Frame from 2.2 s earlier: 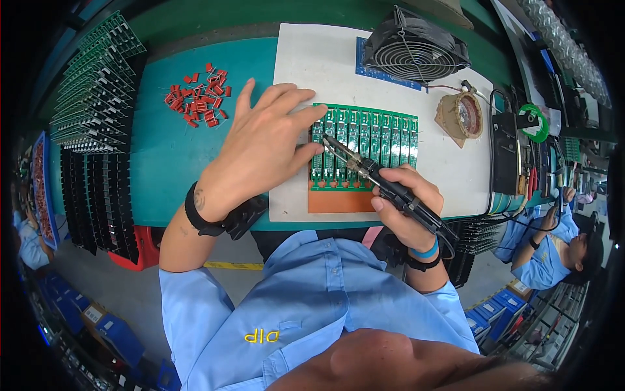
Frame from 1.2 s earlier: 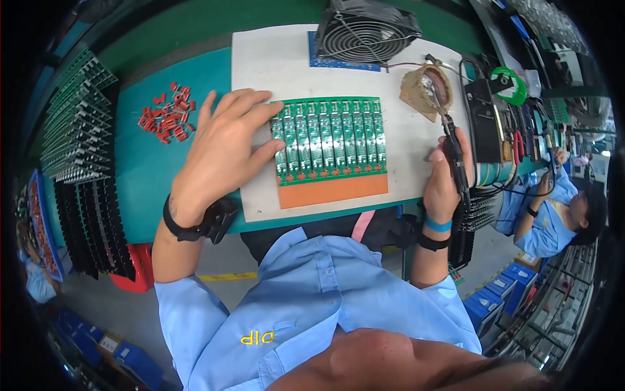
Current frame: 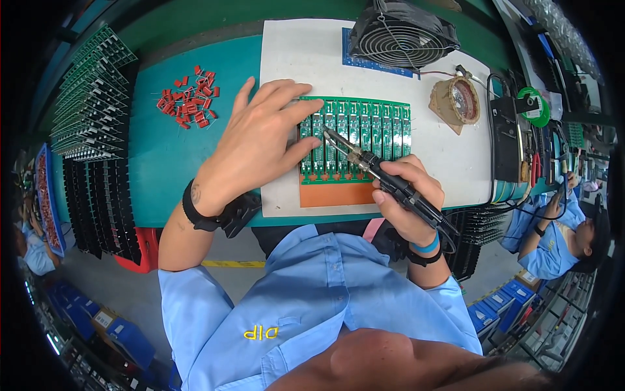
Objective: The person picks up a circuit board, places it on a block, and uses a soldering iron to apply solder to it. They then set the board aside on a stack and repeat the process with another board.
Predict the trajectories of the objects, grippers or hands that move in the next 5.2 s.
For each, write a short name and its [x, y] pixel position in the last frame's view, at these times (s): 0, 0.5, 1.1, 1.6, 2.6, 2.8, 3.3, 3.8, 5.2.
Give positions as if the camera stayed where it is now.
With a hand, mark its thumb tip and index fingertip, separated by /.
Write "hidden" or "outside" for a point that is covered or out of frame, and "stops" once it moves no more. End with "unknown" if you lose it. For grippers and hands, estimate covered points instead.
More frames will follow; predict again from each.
green circuit board panel: [354, 139] [355, 139] [355, 139] [363, 136] [363, 136] [364, 132] [350, 130] hidden [350, 121]
black soldering iron: [387, 180] [387, 179] [473, 155] [460, 162] [457, 200] [445, 208] [439, 205] [438, 206] [466, 157]
orange block with black strips: [350, 171] [350, 171] [350, 171] [350, 171] [350, 171] [342, 160] [331, 156] hidden [315, 125]
left hand: [308, 140]/[314, 106] [309, 140]/[315, 106] [305, 138]/[314, 103] [363, 238]/[390, 204] [332, 241]/[349, 213] [363, 175]/[389, 140] [368, 159]/[396, 143] unknown
right hand: [376, 192]/[383, 164] [377, 191]/[381, 165] [463, 168]/[481, 152] [442, 164]/[465, 146] [452, 218]/[460, 192] [431, 221]/[444, 199] [426, 217]/[439, 195] [426, 218]/[438, 195] [459, 167]/[468, 148]

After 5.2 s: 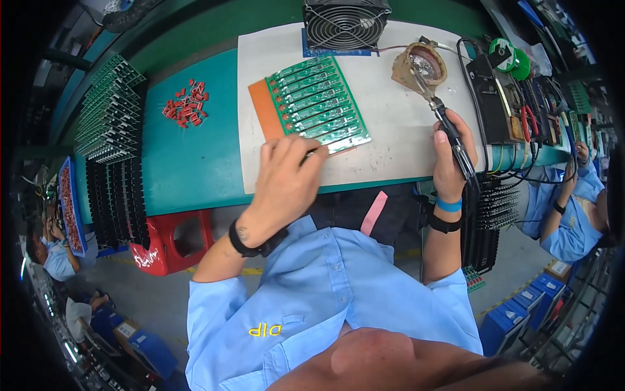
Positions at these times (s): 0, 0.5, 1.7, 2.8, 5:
green circuit board panel: [316, 104] [319, 119] [320, 117] [325, 126] hidden
black soldering iron: [446, 122] [398, 199] [392, 202] [411, 199] [410, 188]
left hand: [312, 165]/[324, 152] [276, 137]/[280, 117] [282, 141]/[280, 118] [289, 150]/[288, 123] unknown
right hand: [440, 133]/[447, 114] [389, 218]/[393, 185] [378, 217]/[380, 188] [397, 214]/[404, 184] [396, 202]/[401, 174]

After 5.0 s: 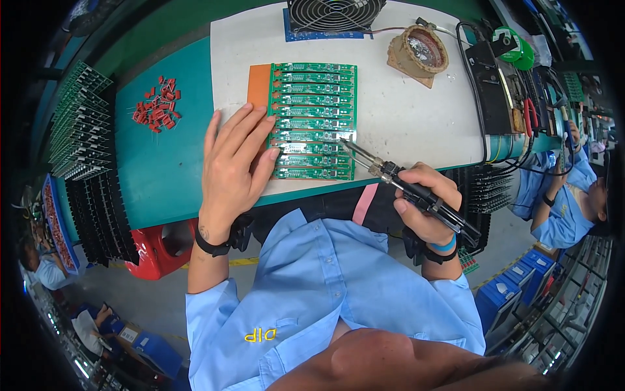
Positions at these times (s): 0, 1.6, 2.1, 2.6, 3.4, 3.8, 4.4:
black soldering iron: [409, 187] [448, 134] [407, 159] [407, 159] [406, 150] [408, 148] [418, 139]
right hand: [394, 201]/[399, 172] [428, 142]/[440, 115] [394, 177]/[398, 144] [392, 177]/[396, 144] [392, 166]/[396, 136] [395, 166]/[401, 134] [404, 154]/[411, 122]

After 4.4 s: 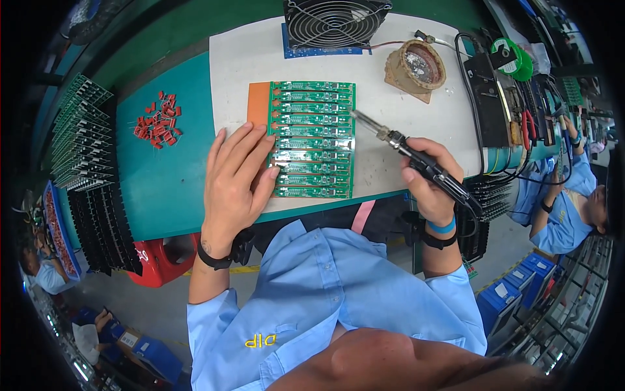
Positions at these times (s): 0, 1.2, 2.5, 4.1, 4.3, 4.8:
black soldering iron: [416, 156] [408, 155] [402, 155] hidden [406, 143] [457, 130]
orange block with black strips: [272, 130] [272, 130] [262, 177] stops
right hand: [402, 171]/[410, 139] [397, 172]/[402, 139] [393, 176]/[395, 145] unknown

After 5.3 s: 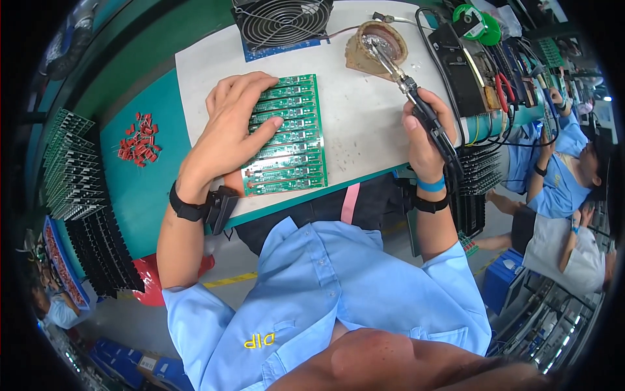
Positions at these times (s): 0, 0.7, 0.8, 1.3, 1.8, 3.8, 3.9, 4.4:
green circuit board panel: [281, 134] [289, 157] [288, 158] [289, 158] [285, 157] [279, 148] [269, 152] [269, 143]
black soldering iron: [418, 103] [386, 149] [385, 148] [382, 147] [416, 124] [438, 97] [416, 63] [396, 60]
orange block with black strips: [235, 178] [233, 185] [232, 186] [243, 193] stops
left hand: [274, 123]/[275, 84] [282, 147]/[289, 105] [282, 147]/[289, 105] [282, 148]/[289, 105] [271, 148]/[280, 104] [261, 118]/[265, 87] [249, 114]/[254, 90] [248, 104]/[247, 73]
right hand: [401, 119]/[415, 91] [376, 168]/[378, 135] [375, 167]/[377, 134] [371, 165]/[374, 134] [387, 133]/[398, 100] [437, 98]/[442, 86] [436, 78]/[416, 58] [412, 81]/[379, 73]

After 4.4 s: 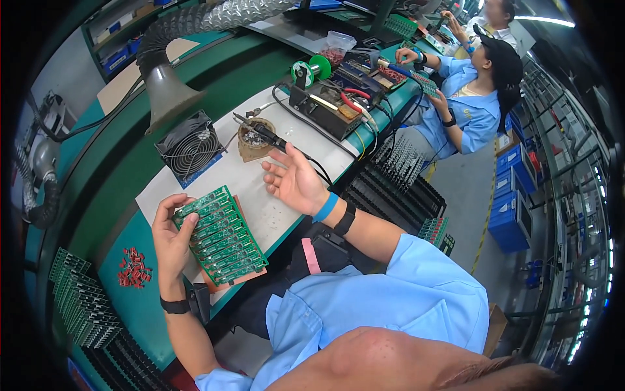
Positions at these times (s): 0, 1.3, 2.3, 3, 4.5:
green circuit board panel: [221, 237] [143, 270] [102, 240] [105, 194] hidden
orange block with black strips: [229, 262] [229, 262] [229, 262] [229, 262] [225, 238]
left hand: [196, 216]/[186, 196] [107, 268]/[91, 251] [93, 279]/[81, 271] [93, 213]/[89, 212] [243, 288]/[209, 260]
right hand: [290, 144]/[269, 153] [264, 215]/[263, 209] [272, 217]/[270, 210] [272, 213]/[270, 208] [268, 220]/[266, 213]

